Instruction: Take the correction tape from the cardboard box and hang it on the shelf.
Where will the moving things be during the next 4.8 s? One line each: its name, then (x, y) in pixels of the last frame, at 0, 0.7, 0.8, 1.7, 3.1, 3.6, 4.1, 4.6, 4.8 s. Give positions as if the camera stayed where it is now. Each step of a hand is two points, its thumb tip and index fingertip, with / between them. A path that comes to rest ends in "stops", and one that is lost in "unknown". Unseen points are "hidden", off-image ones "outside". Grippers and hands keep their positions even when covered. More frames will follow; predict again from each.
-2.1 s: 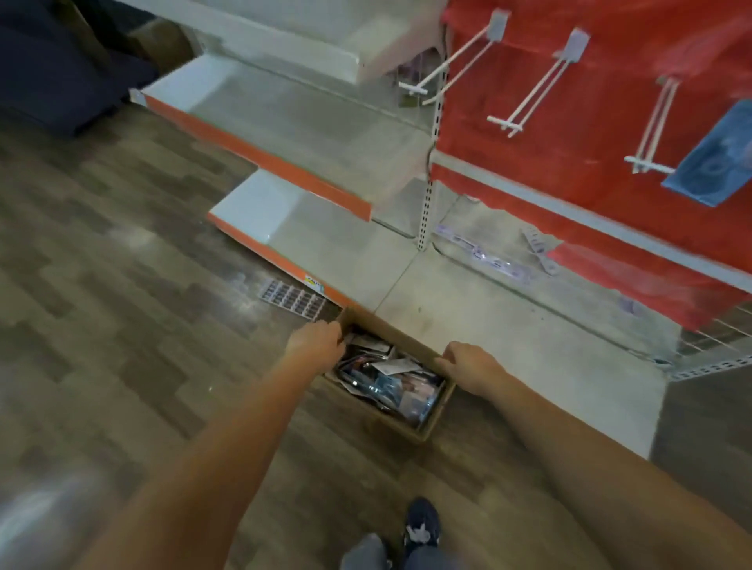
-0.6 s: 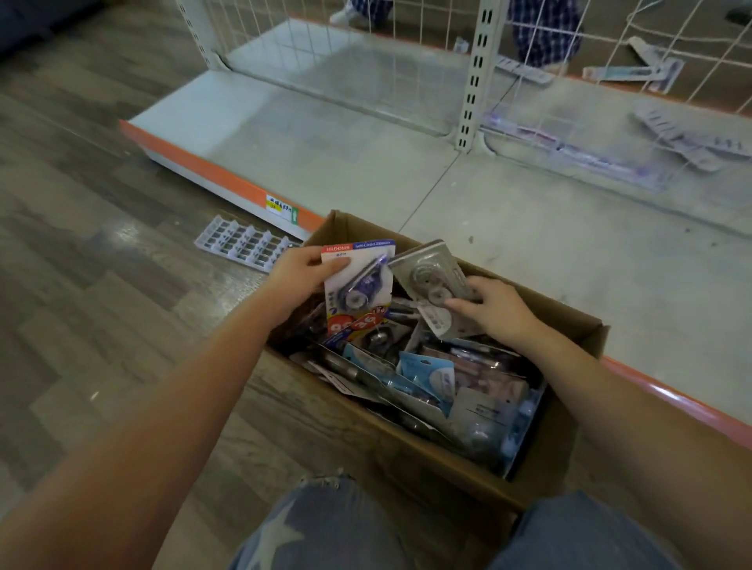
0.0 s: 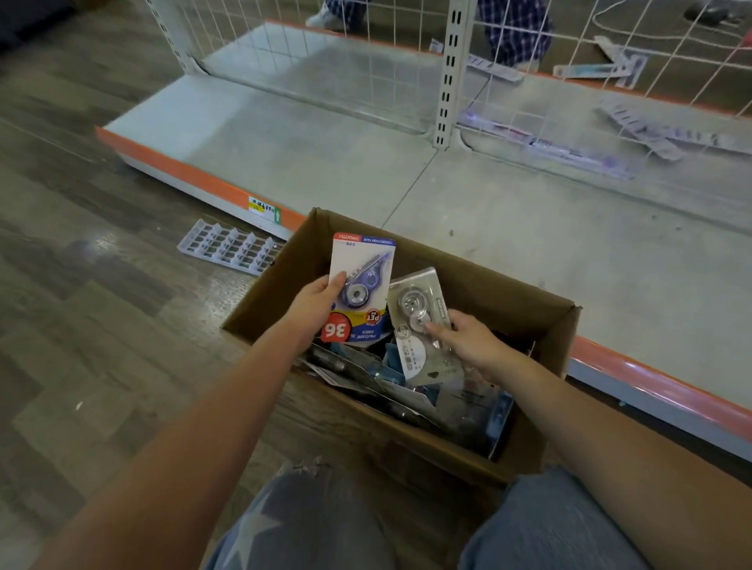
blue and white 36 correction tape pack: (358, 289) (358, 291) (357, 291) (358, 294) (382, 293) (379, 270) outside hidden hidden
gray correction tape pack: (421, 326) (425, 330) (422, 328) (421, 332) (401, 342) (462, 302) outside hidden hidden
left hand: (345, 272)/(351, 282) (366, 292)/(360, 294) (365, 293)/(358, 294) (373, 319)/(367, 299) (360, 297)/(347, 285) (368, 262)/(365, 263) outside unknown
right hand: (420, 321)/(420, 320) (422, 318)/(442, 293) (420, 317)/(437, 279) (433, 324)/(390, 328) (419, 367)/(421, 349) (458, 325)/(456, 310) outside unknown

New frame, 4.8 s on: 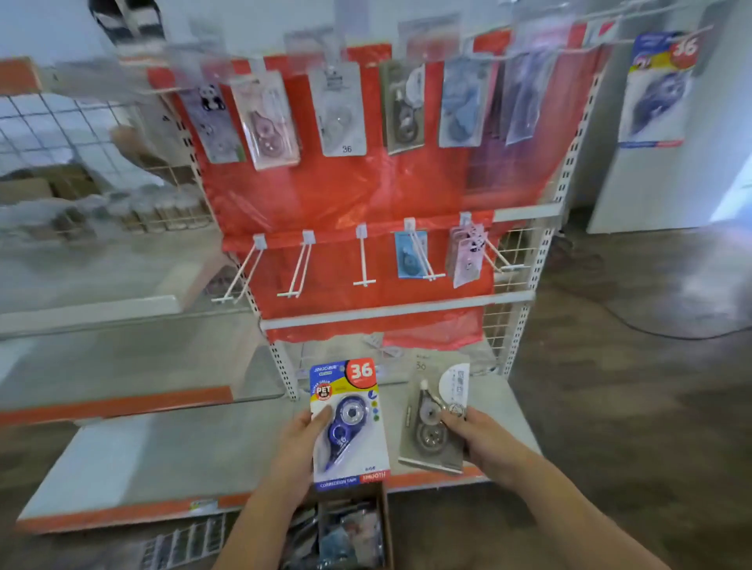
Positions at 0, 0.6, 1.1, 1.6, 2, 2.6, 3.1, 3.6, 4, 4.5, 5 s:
blue and white 36 correction tape pack: (348, 423) (316, 361) (350, 227) (355, 193) (349, 201) (348, 202) (454, 214) (699, 123) (692, 94) (651, 104) (584, 90)
gray correction tape pack: (435, 415) (449, 311) (440, 179) (426, 110) (417, 123) (401, 109) stops
left hand: (333, 413)/(342, 413) (292, 331)/(306, 336) (327, 211)/(340, 209) (337, 180)/(346, 180) (331, 189)/(341, 190) (331, 190)/(339, 189) (438, 194)/(448, 197) (682, 98)/(693, 98) (672, 76)/(685, 77) (634, 86)/(636, 91) (573, 77)/(564, 90)
right hand: (437, 412)/(425, 412) (465, 302)/(451, 309) (457, 168)/(444, 192) (442, 108)/(434, 126) (431, 118)/(424, 139) (415, 122)/(418, 136) (545, 205)/(543, 214) (727, 189)/(725, 193) (729, 176)/(732, 187) (690, 177)/(678, 183) (646, 165)/(641, 172)

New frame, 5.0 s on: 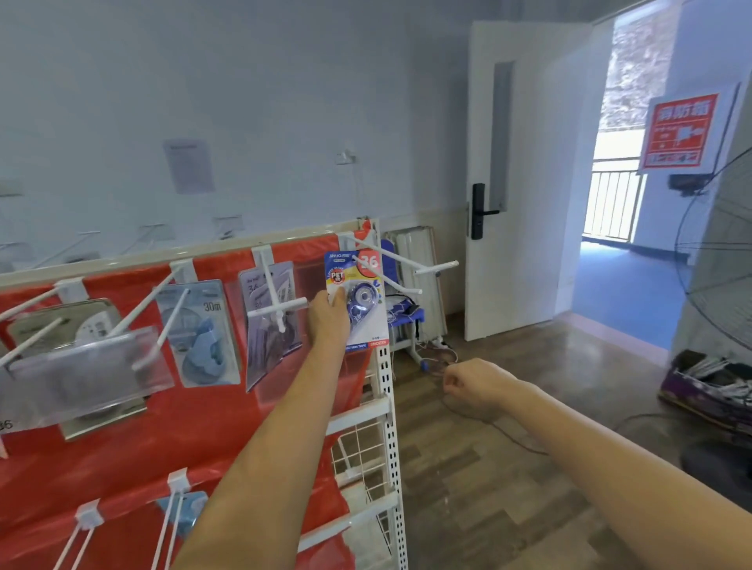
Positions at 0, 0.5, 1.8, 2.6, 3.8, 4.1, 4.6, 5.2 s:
left hand: (339, 289)/(338, 297) (344, 346)/(350, 367) unknown
right hand: (446, 383)/(445, 385) (431, 389)/(438, 390) outside outside outside outside outside outside

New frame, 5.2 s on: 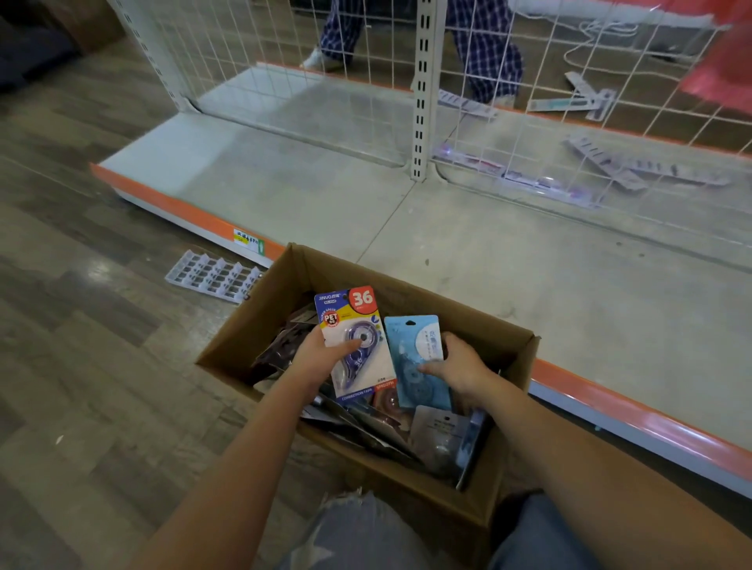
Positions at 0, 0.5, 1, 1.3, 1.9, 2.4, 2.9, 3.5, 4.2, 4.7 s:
blue and white 36 correction tape pack: (355, 344) (342, 270) hidden hidden hidden hidden hidden hidden hidden hidden
light blue correction tape pack: (417, 361) (451, 278) hidden hidden hidden hidden hidden hidden hidden hidden
left hand: (364, 340)/(353, 326) (349, 281)/(348, 275) unknown
right hand: (418, 365)/(425, 346) (451, 291)/(440, 258) unknown

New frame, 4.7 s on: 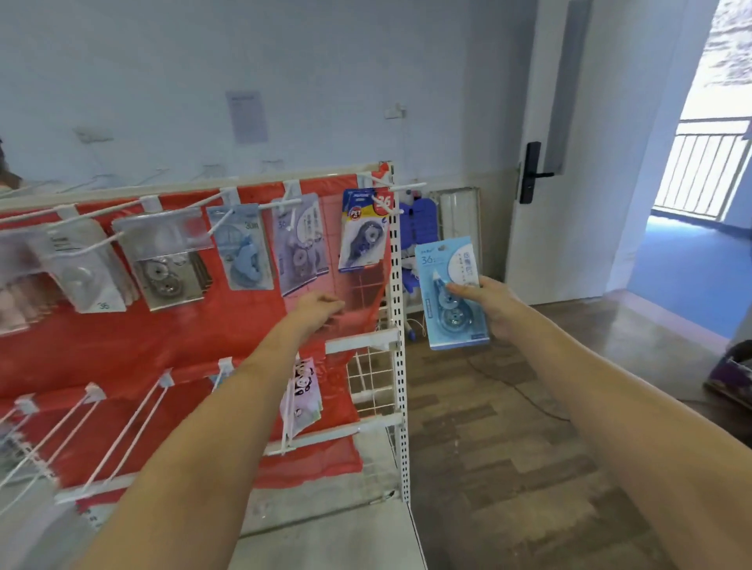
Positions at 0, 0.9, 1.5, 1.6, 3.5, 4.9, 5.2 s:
light blue correction tape pack: (451, 294) (260, 341) (217, 493) (222, 519) (238, 399) hidden hidden
left hand: (343, 307)/(343, 307) (117, 398)/(122, 397) (135, 523)/(146, 520) (141, 537)/(150, 535) outside outside outside
right hand: (444, 288)/(446, 285) (236, 349)/(237, 339) (177, 503)/(192, 489) (195, 528)/(196, 518) (223, 488)/(238, 485) outside outside

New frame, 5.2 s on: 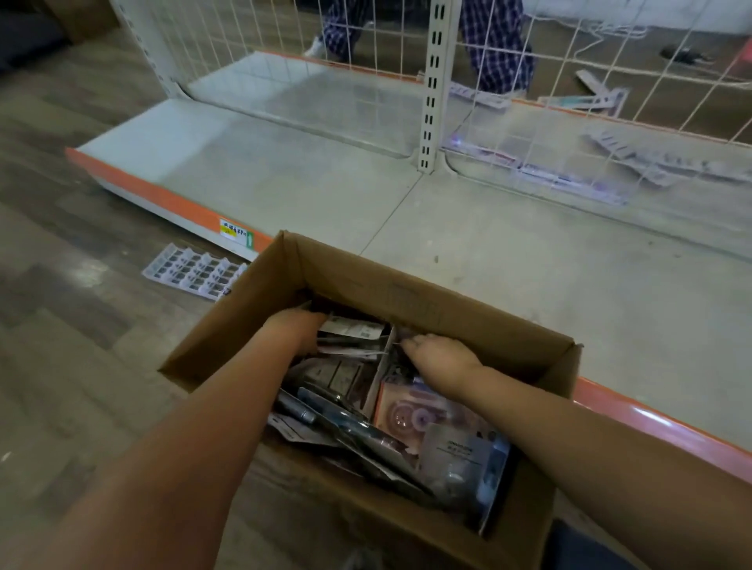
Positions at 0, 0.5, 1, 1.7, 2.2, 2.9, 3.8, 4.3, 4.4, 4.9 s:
purple panda correction tape pack: hidden hidden (332, 302) (349, 324) (339, 313) (342, 321) (354, 327) (262, 137) outside hidden
gray correction tape pack: hidden (410, 348) (428, 364) (425, 376) (414, 362) (427, 360) (399, 371) (417, 182) (445, 31) hidden
left hand: (320, 343)/(326, 321) (307, 315)/(305, 324) (316, 288)/(316, 289) (340, 332)/(340, 293) (331, 311)/(324, 297) (324, 283)/(332, 289) (361, 327)/(360, 308) (265, 110)/(286, 130) outside unknown
right hand: (421, 357)/(402, 343) (430, 365)/(421, 362) (418, 334)/(425, 358) (411, 386)/(421, 375) (452, 376)/(442, 373) (407, 319)/(427, 322) (401, 368)/(403, 357) (438, 152)/(408, 163) outside/(436, 15) unknown

